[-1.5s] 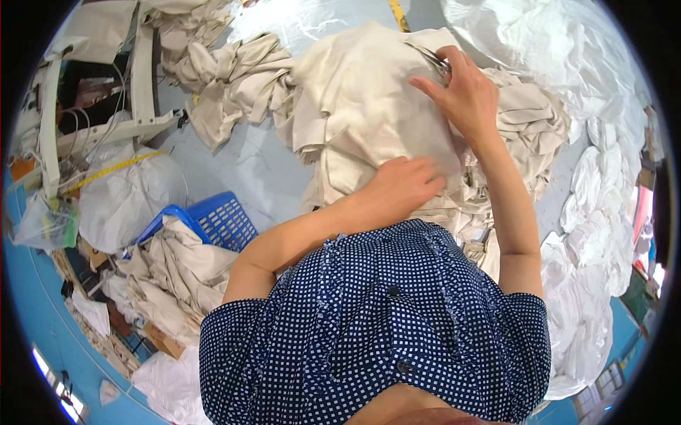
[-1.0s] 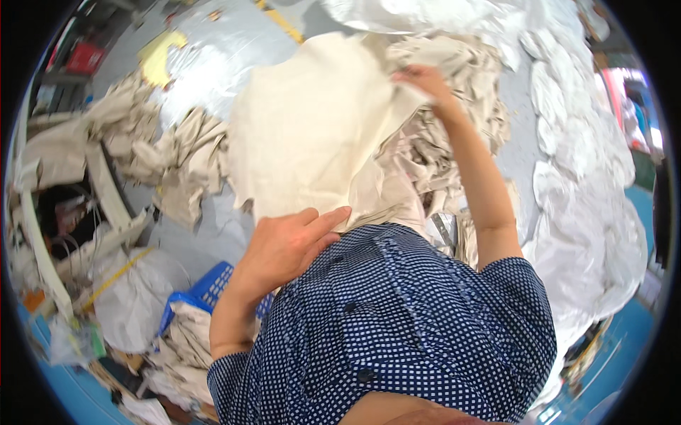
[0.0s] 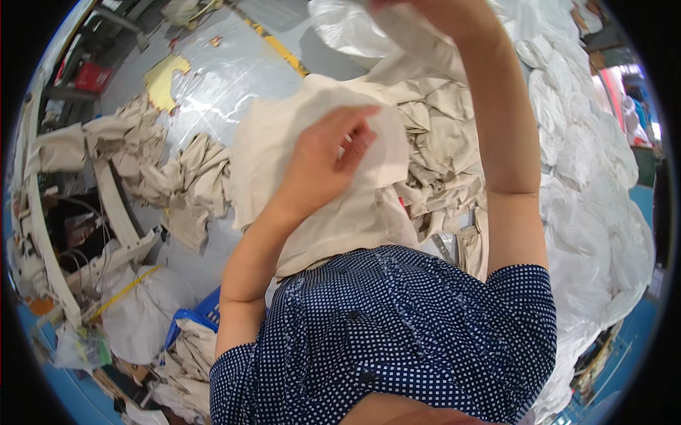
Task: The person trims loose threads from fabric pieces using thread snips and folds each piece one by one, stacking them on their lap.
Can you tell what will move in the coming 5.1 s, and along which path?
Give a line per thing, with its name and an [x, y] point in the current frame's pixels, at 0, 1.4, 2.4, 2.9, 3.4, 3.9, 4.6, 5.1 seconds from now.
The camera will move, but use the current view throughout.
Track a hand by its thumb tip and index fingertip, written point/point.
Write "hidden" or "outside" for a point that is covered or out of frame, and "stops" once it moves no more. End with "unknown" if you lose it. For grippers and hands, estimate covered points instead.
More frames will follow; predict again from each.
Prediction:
black thread snips: hidden [297, 199] [373, 109] [386, 117] [386, 89] [425, 102] [464, 118] [460, 73]
beige fabric piece: [410, 48] [277, 165] [294, 143] [298, 133] [306, 136] [229, 95] [331, 153] [331, 153]
left hand: [367, 142]/[376, 120] [269, 203]/[275, 195] [335, 166]/[333, 149] [342, 168]/[357, 150] [342, 177]/[360, 164] [131, 24]/[133, 17] [331, 259]/[335, 249] [345, 184]/[349, 176]
right hand: outside [302, 194]/[312, 182] [369, 98]/[377, 117] [375, 107]/[386, 121] [375, 97]/[376, 89] outside [451, 116]/[455, 115] [457, 80]/[461, 83]

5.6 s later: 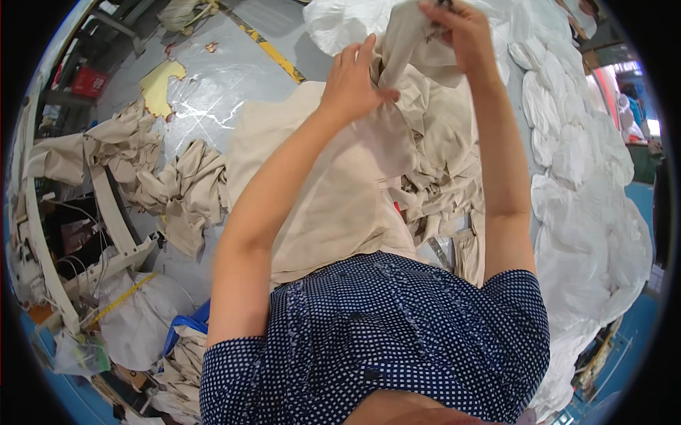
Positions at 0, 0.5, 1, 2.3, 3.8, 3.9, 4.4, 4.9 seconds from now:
black thread snips: [444, 7] [413, 138] [385, 172] [269, 144] hidden hidden hidden [339, 90]
beige fabric piece: [410, 58] [287, 116] [308, 151] [250, 192] [305, 222] stops
beige fabric piece: hidden hidden hidden hidden [407, 71] [364, 81] [214, 109] [244, 104]
left hand: [388, 67]/[375, 44] [221, 156]/[228, 148] [345, 190]/[347, 175] [356, 221]/[356, 216] [286, 62]/[276, 28] [233, 142]/[224, 107] [110, 110]/[121, 71] [137, 91]/[154, 61]
right hand: [435, 9]/[432, 12] [395, 148]/[390, 139] [391, 163]/[384, 181] [274, 153]/[293, 150] unknown

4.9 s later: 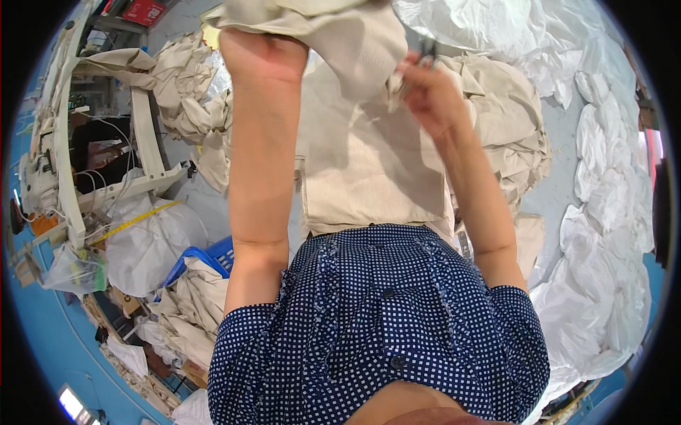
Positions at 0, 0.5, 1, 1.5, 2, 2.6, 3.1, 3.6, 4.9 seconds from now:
black thread snips: [427, 53] [361, 98] [357, 57] [469, 99] [433, 125] [318, 122] [319, 126] [450, 105] [506, 42]
beige fabric piece: [335, 37] [289, 90] [266, 69] [360, 124] [368, 102] [325, 143] [332, 148] [366, 119] [391, 109]
left hand: outside [227, 115]/[246, 94] [203, 75]/[221, 52] [328, 191]/[325, 194] [403, 125]/[400, 122] [423, 165]/[425, 156] [433, 167]/[434, 160] [401, 184]/[408, 174] [403, 134]/[407, 124]
right hand: [412, 58]/[404, 53] [351, 97]/[347, 75] [351, 59]/[341, 45] [463, 99]/[463, 87] [436, 115]/[431, 136] [321, 113]/[343, 115] [319, 121]/[345, 116] [437, 105]/[446, 92] [493, 46]/[495, 46]

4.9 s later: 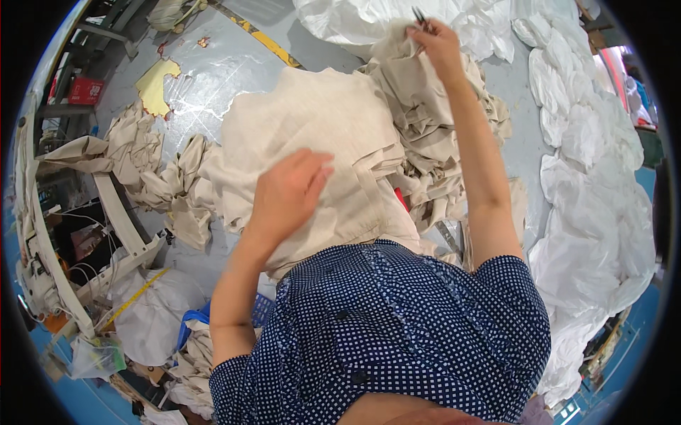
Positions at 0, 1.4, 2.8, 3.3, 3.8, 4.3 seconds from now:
black thread snips: [422, 21] [377, 132] hidden [410, 78] [441, 114] [460, 4]
beige fabric piece: [410, 74] [287, 143] [270, 196] [282, 162] [323, 152] [323, 152]
beige fabric piece: hidden hidden hidden hidden [427, 75] [421, 45]
left hand: [329, 170]/[330, 157] [343, 173]/[350, 160] [376, 178]/[377, 169] [349, 209]/[363, 191] [292, 235]/[282, 221] [320, 116]/[311, 102]
right hand: [409, 31]/[412, 30] [373, 119]/[374, 139] [253, 188]/[277, 177] [393, 84]/[408, 94] [432, 119]/[433, 115] [453, 10]/[455, 8]

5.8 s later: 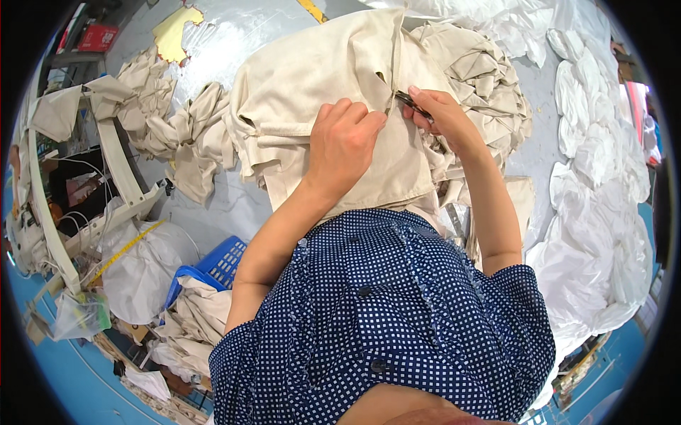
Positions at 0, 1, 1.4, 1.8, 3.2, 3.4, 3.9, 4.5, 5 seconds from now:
black thread snips: [411, 103] [269, 124] [337, 16] [432, 73] hidden hidden [421, 117] [417, 141] [386, 92]
beige fabric piece: [330, 90] [273, 138] [277, 110] [306, 98] [322, 138] [322, 138] hidden hidden hidden
beige fabric piece: hidden hidden hidden hidden outside outside [331, 95] [335, 99] [319, 111]
left hand: [377, 128]/[381, 121] [390, 138]/[388, 133] [380, 135]/[382, 125] [387, 155]/[395, 140] outside [251, 32]/[255, 10] [373, 148]/[370, 138] [383, 155]/[393, 148] [299, 148]/[301, 138]
right hand: [412, 86]/[409, 115] [265, 114]/[289, 102] [330, 27]/[344, 36] [436, 83]/[421, 62] unknown

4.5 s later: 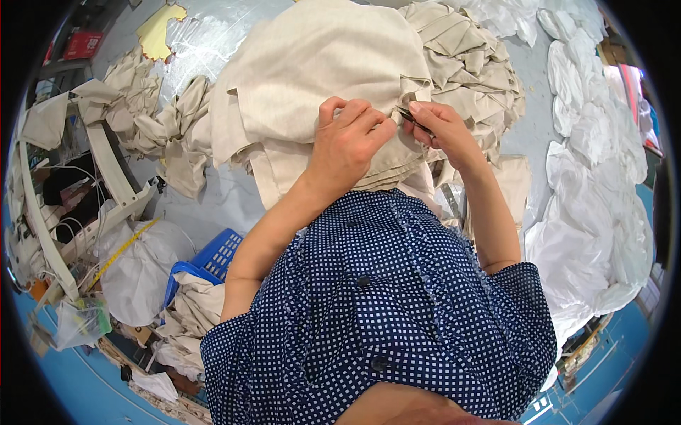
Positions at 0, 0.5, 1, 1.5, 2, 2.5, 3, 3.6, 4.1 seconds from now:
black thread snips: [413, 119] [378, 67] [420, 24] [307, 81] [436, 35] [533, 67] [485, 53] [533, 14] hidden
beige fabric piece: [325, 80] [308, 92] [325, 75] [305, 57] [331, 33] outside [358, 70] stops
beige fabric piece: hidden hidden hidden hidden hidden hidden hidden [458, 24] [501, 5]
left hand: [377, 134]/[388, 127] [289, 131]/[290, 120] [279, 94]/[292, 76] [294, 89]/[290, 82] [243, 34]/[245, 29] [108, 100]/[113, 82] [275, 132]/[282, 113] [313, 119]/[318, 122] [326, 80]/[331, 86]
right hand: [412, 103]/[409, 128] [376, 76]/[375, 79] [397, 30]/[401, 31] [312, 73]/[321, 97] [418, 32]/[418, 23] [504, 55]/[505, 37] [464, 57]/[469, 54] [485, 31]/[490, 40] outside

